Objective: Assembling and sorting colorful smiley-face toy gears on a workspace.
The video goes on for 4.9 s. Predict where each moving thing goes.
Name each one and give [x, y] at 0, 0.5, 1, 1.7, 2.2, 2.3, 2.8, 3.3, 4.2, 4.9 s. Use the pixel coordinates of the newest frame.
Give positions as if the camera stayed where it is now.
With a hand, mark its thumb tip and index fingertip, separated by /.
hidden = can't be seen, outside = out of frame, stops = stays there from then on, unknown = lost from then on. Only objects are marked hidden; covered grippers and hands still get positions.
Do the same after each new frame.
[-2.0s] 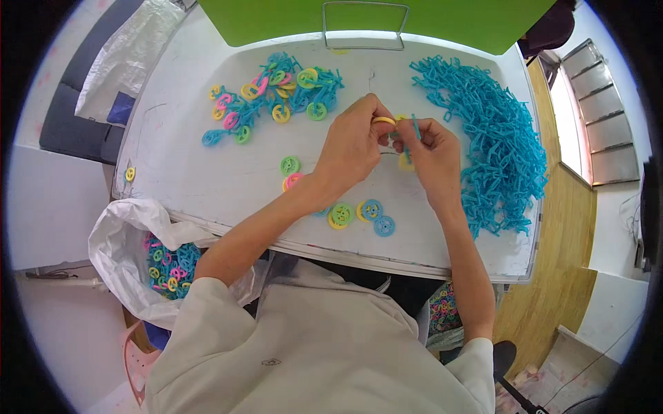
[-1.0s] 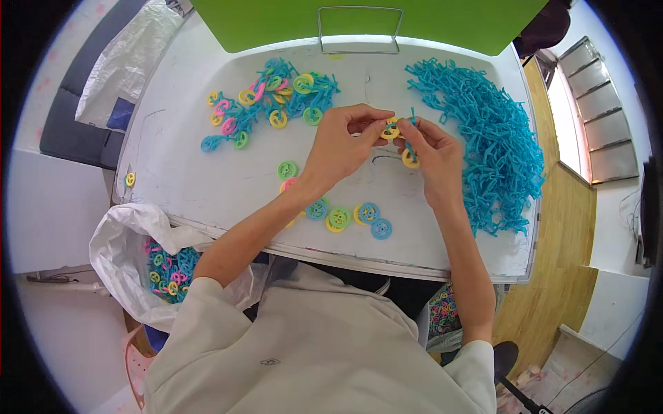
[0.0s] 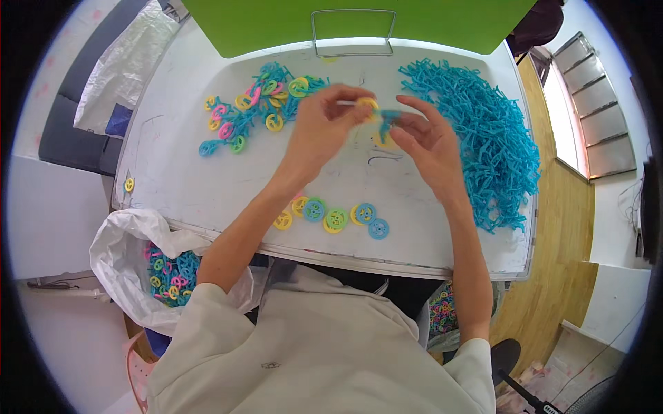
teal toy frame with yellow wheel: [385, 119] [317, 87] stops
yellow smiley wheel: [367, 107] [302, 83] stops
yellow smiley wheel: [381, 139] [395, 127] [247, 114] [172, 155] [138, 180] stops
blue smiley wheel: [366, 213] [366, 213] [366, 213] [366, 213] [366, 213] [367, 214] [413, 123] [415, 150] [406, 140] [410, 142]
teal toy frame: hidden hidden hidden hidden [492, 201] [489, 193] [477, 165] [502, 141] [435, 145] [452, 134]
teal toy frame: hidden hidden hidden hidden hidden hidden [450, 166] [444, 169] [420, 152] [418, 166]
teal toy frame: hidden hidden hidden hidden hidden hidden [441, 165] [426, 170] stops
left hand: [373, 113]/[374, 104] [293, 71]/[291, 56] [249, 115]/[254, 100] [137, 163]/[135, 152] [370, 212]/[379, 197] [365, 222]/[375, 208] [418, 136]/[420, 130] [420, 151]/[421, 150] [409, 143]/[414, 138] [411, 145]/[413, 141]
right hand: [393, 131]/[396, 108] [402, 130]/[400, 123] [396, 129]/[389, 124] [477, 221]/[485, 206] [483, 205]/[486, 196] [486, 201]/[488, 192] [472, 167]/[474, 163] [486, 150]/[484, 140] [446, 136]/[434, 133] [461, 128]/[451, 115]

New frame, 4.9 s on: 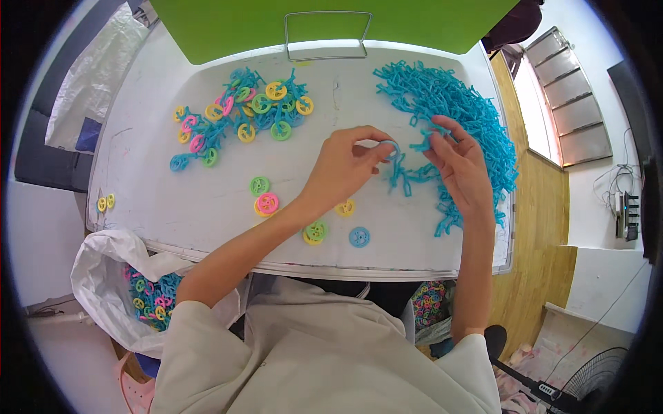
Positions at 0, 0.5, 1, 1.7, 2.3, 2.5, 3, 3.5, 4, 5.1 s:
blue smiley wheel: [388, 150] [368, 131] [358, 135] [367, 126] [366, 130] [364, 126] [394, 134] hidden hidden hidden
blue smiley wheel: [359, 237] [359, 237] [359, 237] [359, 237] [359, 237] [359, 237] [359, 237] [365, 186] [369, 130] [371, 135]
teal toy frame: [430, 139] [396, 127] [380, 137] [386, 129] [385, 130] [388, 125] [413, 120] [418, 131] [421, 140] [399, 137]
left hand: [389, 151]/[391, 146] [373, 127]/[375, 126] [359, 136]/[364, 131] [360, 121]/[367, 110] [365, 125]/[367, 119] [367, 126]/[368, 119] [387, 149]/[383, 132] [380, 200]/[381, 185] [367, 124]/[365, 122] [372, 129]/[370, 130]
right hand: [439, 132]/[428, 119] [397, 123]/[394, 107] [381, 140]/[378, 135] [378, 141]/[382, 120] [381, 140]/[387, 121] [391, 133]/[401, 110] [405, 126]/[409, 106] [407, 126]/[398, 123] [401, 129]/[397, 127] [386, 141]/[385, 132]

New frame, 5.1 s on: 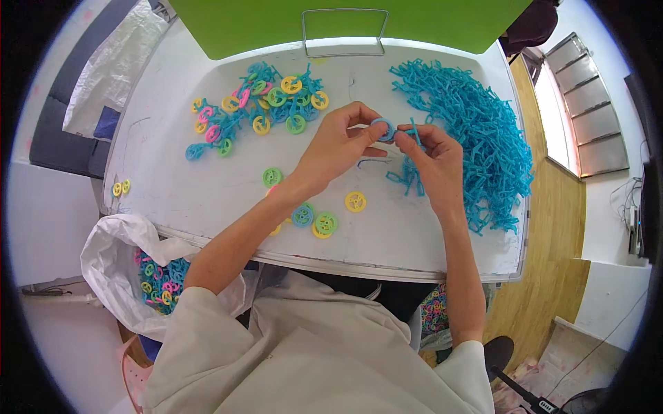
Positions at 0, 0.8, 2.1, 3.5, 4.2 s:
blue smiley wheel: [382, 129] [382, 134] [283, 70] hidden hidden
teal toy frame: [412, 135] [402, 134] [286, 83] [309, 96] [309, 96]
yellow smiley wheel: [355, 202] [355, 202] [355, 202] [382, 131] [375, 130]
teal toy frame: [401, 177] [401, 177] [401, 177] [415, 136] [401, 144]
left hand: [385, 125]/[383, 126] [380, 125]/[384, 119] [275, 61]/[284, 52] [380, 118]/[381, 131] [378, 126]/[376, 129]
right hand: [399, 137]/[398, 129] [397, 136]/[400, 123] [407, 172]/[410, 149] [401, 143]/[403, 131] [386, 145]/[387, 136]

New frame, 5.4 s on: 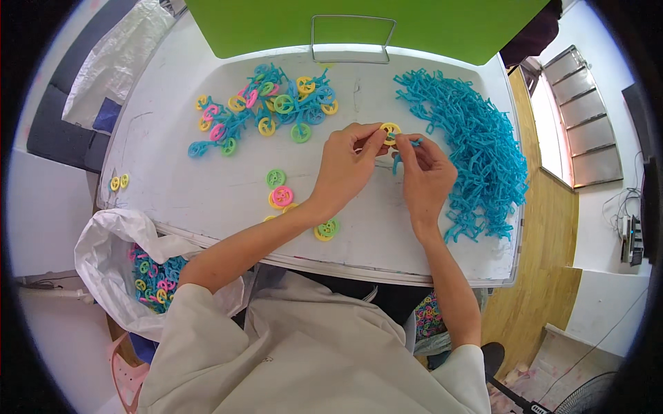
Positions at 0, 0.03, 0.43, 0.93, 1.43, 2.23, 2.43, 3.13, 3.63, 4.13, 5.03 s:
yellow smiley wheel: [390, 134] [389, 133] [377, 128] [407, 151] [390, 170] hidden hidden hidden [399, 167] [397, 171] [408, 162]
teal toy frame: [404, 146] [404, 146] [390, 145] [410, 124] [386, 146] [393, 157] [398, 149] [393, 154] [401, 139] [401, 144] [402, 147]
yellow smiley wheel: [291, 212] [291, 212] [291, 212] [291, 212] [323, 182] [356, 147] [361, 136] [371, 145] [379, 131] [380, 132] [384, 137]
left hand: [383, 134]/[387, 127] [382, 134]/[386, 127] [373, 123]/[384, 129] [299, 190]/[307, 175] [326, 185]/[325, 173] [368, 146]/[364, 149] [370, 136]/[368, 136] [375, 139]/[373, 146] [377, 128]/[381, 122] [376, 130]/[383, 121] [376, 137]/[384, 127]
right hand: [401, 139]/[401, 135] [401, 138]/[401, 135] [396, 150]/[396, 136] [423, 134]/[415, 119] [388, 150]/[386, 144] [390, 163]/[390, 153] [395, 156]/[397, 147] [389, 159]/[391, 151] [394, 149]/[398, 133] [388, 152]/[394, 134] [388, 152]/[398, 135]

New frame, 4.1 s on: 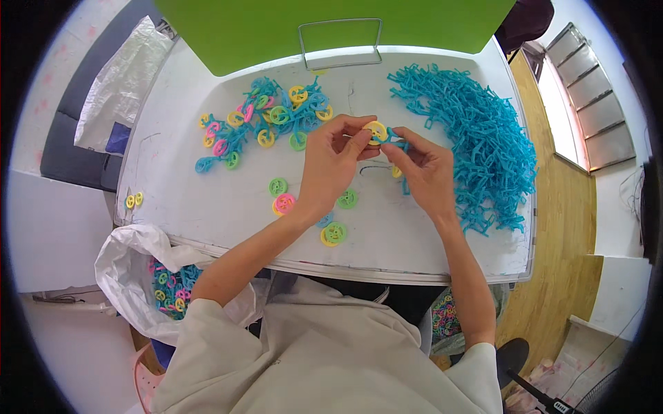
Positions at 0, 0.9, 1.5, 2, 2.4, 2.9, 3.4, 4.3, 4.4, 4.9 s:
yellow smiley wheel: [397, 170] [407, 160] [394, 152] hidden hidden hidden hidden hidden hidden hidden
teal toy frame: [398, 142] [399, 145] [385, 136] [249, 128] [265, 107] stops
teal toy frame: [406, 185] [406, 185] [406, 185] [406, 185] [415, 173] [413, 150] [411, 151] [395, 152] stops
yellow smiley wheel: [375, 132] [380, 137] [359, 133] [267, 117] hidden hidden hidden hidden hidden hidden
green smiley wheel: [278, 186] [278, 186] [278, 186] [278, 186] [296, 191] [385, 148] [384, 140] [370, 140] [372, 140] [375, 137]
pink smiley wheel: [285, 204] [285, 204] [285, 204] [285, 204] [315, 201] [329, 203] stops
left hand: [369, 131]/[376, 121] [371, 137]/[378, 127] [358, 130]/[359, 124] [265, 134]/[266, 116] [297, 200]/[299, 183] [382, 140]/[377, 142] [379, 138]/[373, 132] [366, 133]/[367, 136] [366, 133]/[366, 135] [369, 132]/[376, 127]
right hand: [386, 152]/[391, 133] [385, 151]/[394, 133] [382, 162]/[390, 137] [413, 159]/[414, 140] [411, 184]/[415, 159] [394, 148]/[392, 150] [397, 138]/[394, 134] [381, 153]/[382, 144] [381, 153]/[381, 144] [386, 145]/[385, 141]

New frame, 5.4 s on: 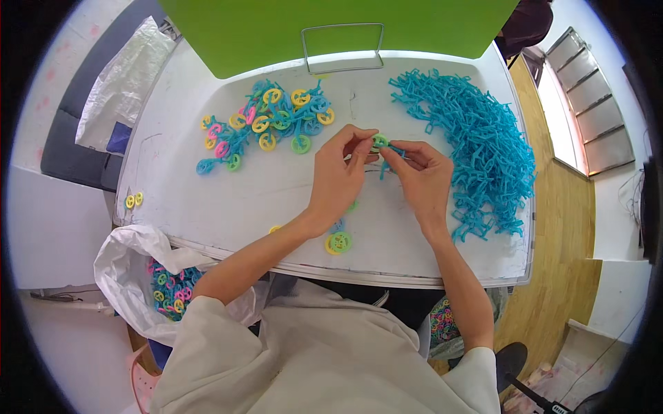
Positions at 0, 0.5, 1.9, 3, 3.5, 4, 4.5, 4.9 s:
teal toy frame: [391, 155] [383, 148] [393, 157] [401, 145] [396, 149] [394, 151] [385, 153] [389, 145]
green smiley wheel: [379, 143] [386, 166] [400, 177] [416, 161] [414, 160] [412, 164] [404, 166] [405, 158]
green smiley wheel: [351, 205] [351, 205] [372, 154] [376, 145] [377, 151] [373, 151] [371, 154] [369, 145]
left hand: [369, 140]/[376, 137] [371, 152]/[374, 143] [376, 155]/[375, 149] [374, 146]/[377, 136] [373, 142]/[382, 138] [366, 149]/[380, 139] [363, 151]/[378, 142] [357, 143]/[373, 131]
right hand: [386, 152]/[391, 144] [392, 157]/[390, 135] [389, 161]/[387, 155] [395, 150]/[401, 132] [394, 158]/[392, 138] [389, 160]/[390, 143] [387, 163]/[391, 144] [389, 159]/[388, 137]

